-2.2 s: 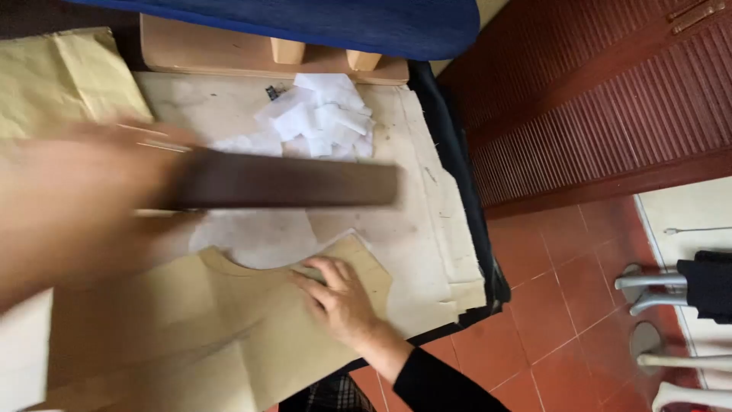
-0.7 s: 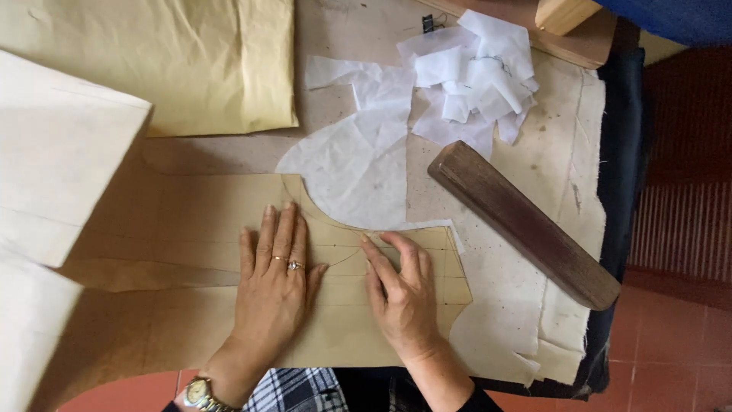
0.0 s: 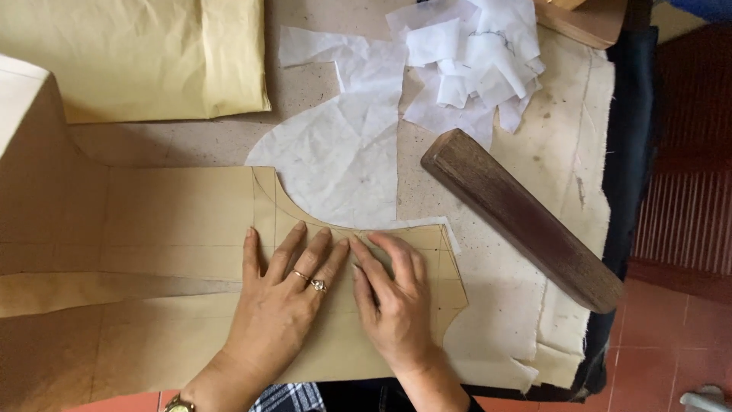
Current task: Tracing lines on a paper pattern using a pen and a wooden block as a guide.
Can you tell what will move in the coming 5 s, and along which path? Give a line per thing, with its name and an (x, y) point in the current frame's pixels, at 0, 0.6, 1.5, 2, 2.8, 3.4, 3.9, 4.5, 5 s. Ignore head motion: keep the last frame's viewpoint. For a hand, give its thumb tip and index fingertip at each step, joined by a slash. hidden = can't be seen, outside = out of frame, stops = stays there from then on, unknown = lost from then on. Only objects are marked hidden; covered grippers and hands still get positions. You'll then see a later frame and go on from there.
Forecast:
tan paper pattern: (183, 263) (183, 263) (183, 263) (183, 263) (165, 262) (163, 256) (163, 258) stops
left hand: (323, 288)/(342, 242) (328, 282)/(349, 236) (328, 283)/(347, 241) (286, 280)/(310, 251) (270, 290)/(267, 267) (235, 292)/(256, 273) (250, 296)/(252, 286) (249, 290)/(260, 279) (283, 292)/(251, 299)

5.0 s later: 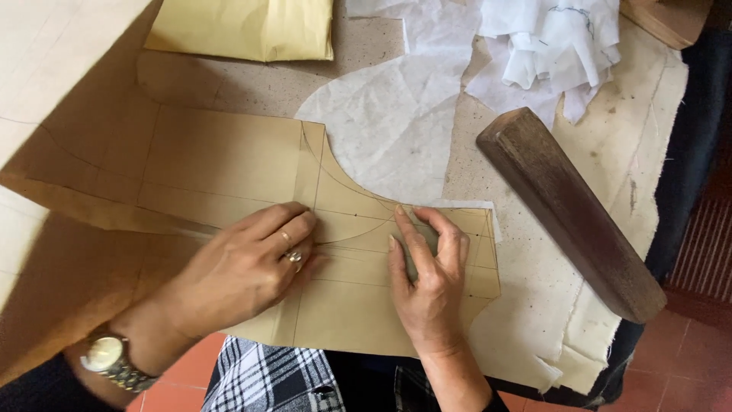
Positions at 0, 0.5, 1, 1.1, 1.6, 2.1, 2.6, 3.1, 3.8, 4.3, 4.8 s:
dark wooden block: (570, 215) (570, 215) (570, 215) (570, 215) (570, 215) (570, 215) (570, 215) (563, 209) (553, 229) (482, 271) (476, 270)
left hand: (327, 252)/(291, 255) (326, 256)/(360, 228) (359, 266)/(381, 224) (366, 268)/(388, 224) (368, 265)/(386, 222) (356, 267)/(375, 230) (347, 273)/(374, 231) (340, 269)/(374, 231) (343, 275)/(374, 237) (339, 274)/(374, 235) (343, 273)/(366, 237)
right hand: (396, 237)/(398, 211) (397, 238)/(398, 210) (399, 235)/(400, 209) (402, 236)/(402, 207) (400, 239)/(394, 218) (399, 239)/(390, 216) (395, 243)/(386, 218) (570, 239)/(620, 205) (559, 284)/(618, 238) (475, 299)/(513, 267) (475, 298)/(505, 261)

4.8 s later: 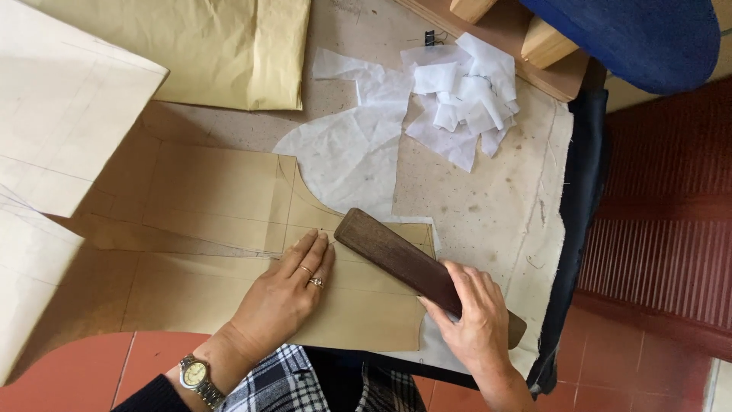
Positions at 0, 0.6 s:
left hand: (313, 275)/(332, 245) (305, 288)/(327, 250)

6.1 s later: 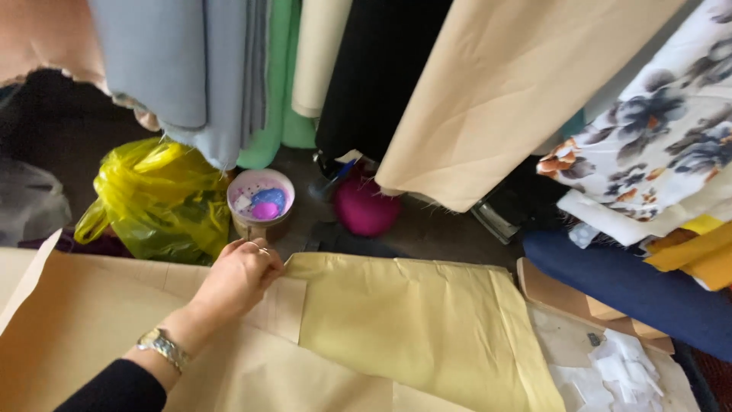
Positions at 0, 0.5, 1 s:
tan paper pattern: (194, 366) outside (249, 392)
left hand: (280, 276)/(276, 273) outside outside

